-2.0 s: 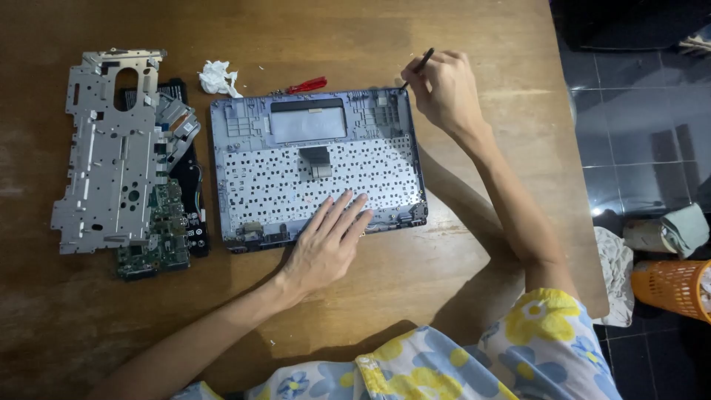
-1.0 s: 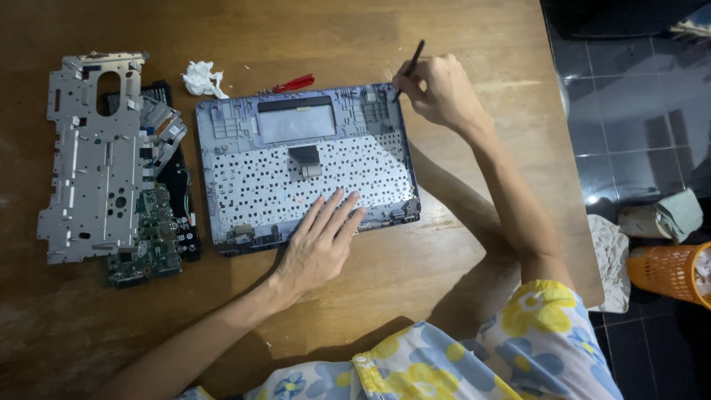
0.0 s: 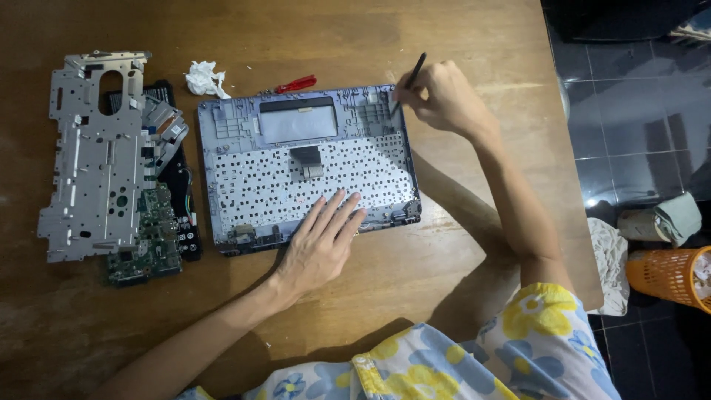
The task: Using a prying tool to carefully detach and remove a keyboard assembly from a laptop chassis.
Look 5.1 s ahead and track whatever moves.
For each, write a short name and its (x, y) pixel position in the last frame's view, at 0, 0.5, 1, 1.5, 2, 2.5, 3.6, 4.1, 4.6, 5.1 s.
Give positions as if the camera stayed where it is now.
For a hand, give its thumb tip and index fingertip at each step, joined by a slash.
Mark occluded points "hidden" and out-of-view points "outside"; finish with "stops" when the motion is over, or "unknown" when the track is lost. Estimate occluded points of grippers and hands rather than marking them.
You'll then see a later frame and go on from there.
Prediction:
thin black prying tool: (408, 84) (407, 83) (404, 82) (397, 86) (373, 90) (361, 91) (359, 109) (359, 110) (357, 113) (366, 108)
right hand: (399, 92)/(394, 96) (395, 89)/(392, 93) (390, 89)/(386, 90) (378, 97)/(376, 97) (363, 95)/(352, 98) (347, 100)/(342, 100) (346, 122)/(347, 123) (348, 124)/(343, 121) (347, 132)/(343, 130) (358, 119)/(357, 121)

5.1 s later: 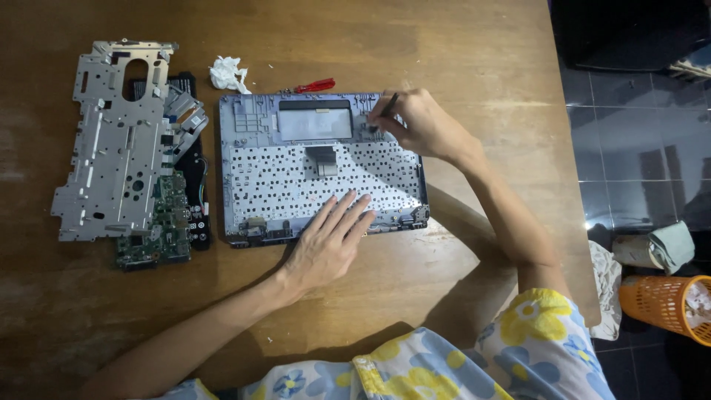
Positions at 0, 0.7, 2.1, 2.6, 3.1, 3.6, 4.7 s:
thin black prying tool: (384, 113) (379, 121) (392, 115) (394, 114) (397, 115) (398, 119) (391, 119)

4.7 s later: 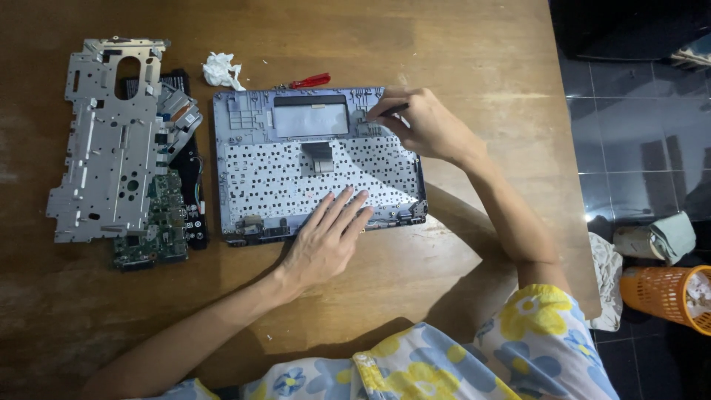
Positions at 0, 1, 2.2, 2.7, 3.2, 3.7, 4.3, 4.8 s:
thin black prying tool: (387, 113) (382, 113) (379, 110) (384, 103) (383, 95) (384, 93) (388, 89) (391, 89)
right hand: (376, 119)/(371, 122) (378, 119)/(374, 123) (372, 112)/(367, 116) (376, 109)/(370, 110) (376, 104)/(373, 103) (374, 103)/(369, 99) (378, 95)/(372, 94) (382, 95)/(379, 97)

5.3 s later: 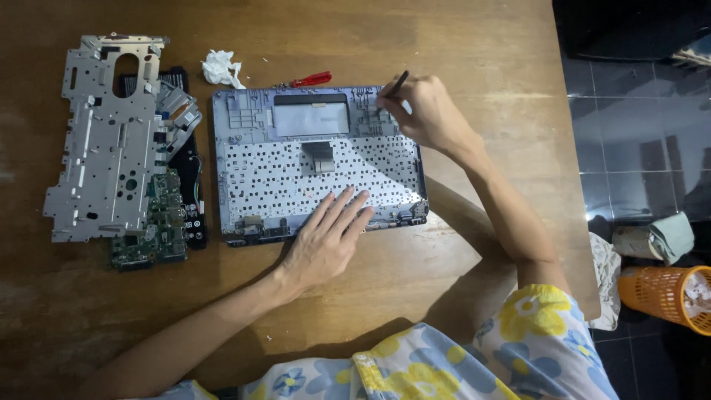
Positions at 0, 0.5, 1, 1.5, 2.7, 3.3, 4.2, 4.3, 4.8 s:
thin black prying tool: (392, 92) (392, 95) (390, 99) (388, 100) (394, 106) (396, 100) (394, 106) stops
right hand: (380, 102)/(374, 102) (383, 107)/(383, 107) (381, 114)/(379, 117) (379, 107)/(374, 109) (390, 113)/(386, 116) (387, 99)/(380, 104) (387, 114)/(384, 116) (386, 114)/(384, 117) (383, 118)/(379, 120)

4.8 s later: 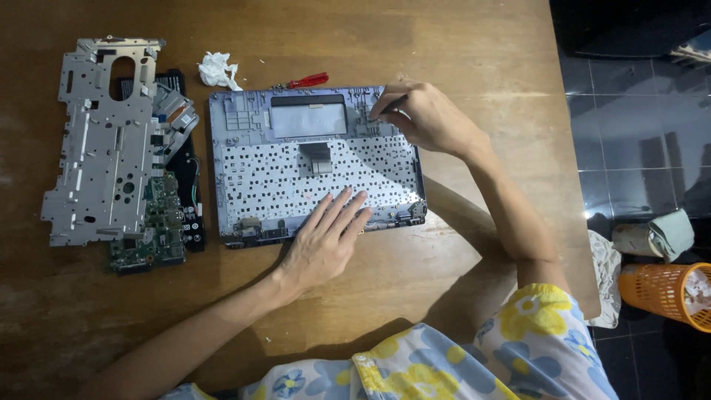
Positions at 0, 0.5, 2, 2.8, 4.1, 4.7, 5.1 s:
thin black prying tool: (390, 107) (389, 103) (397, 100) (396, 96) (412, 77) (420, 83) (422, 83)
right hand: (381, 118)/(376, 121) (380, 112)/(375, 117) (388, 111)/(383, 112) (388, 100)/(380, 105) (399, 83)/(404, 89) (407, 93)/(402, 95) (413, 90)/(407, 91)

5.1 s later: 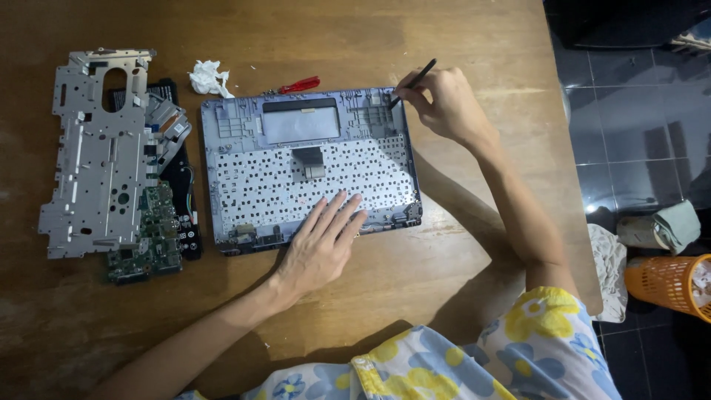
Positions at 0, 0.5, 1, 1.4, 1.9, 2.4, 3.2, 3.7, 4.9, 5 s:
thin black prying tool: (412, 84) (408, 93) (409, 94) (408, 102) (431, 103) (428, 97) (437, 98) (438, 94) (419, 116) (416, 118)
right hand: (403, 91)/(397, 93) (394, 102)/(389, 102) (399, 107)/(399, 106) (393, 113)/(386, 111) (412, 86)/(392, 115) (409, 77)/(390, 119) (407, 82)/(408, 133) (412, 77)/(423, 120) (405, 96)/(408, 124) (400, 101)/(405, 125)

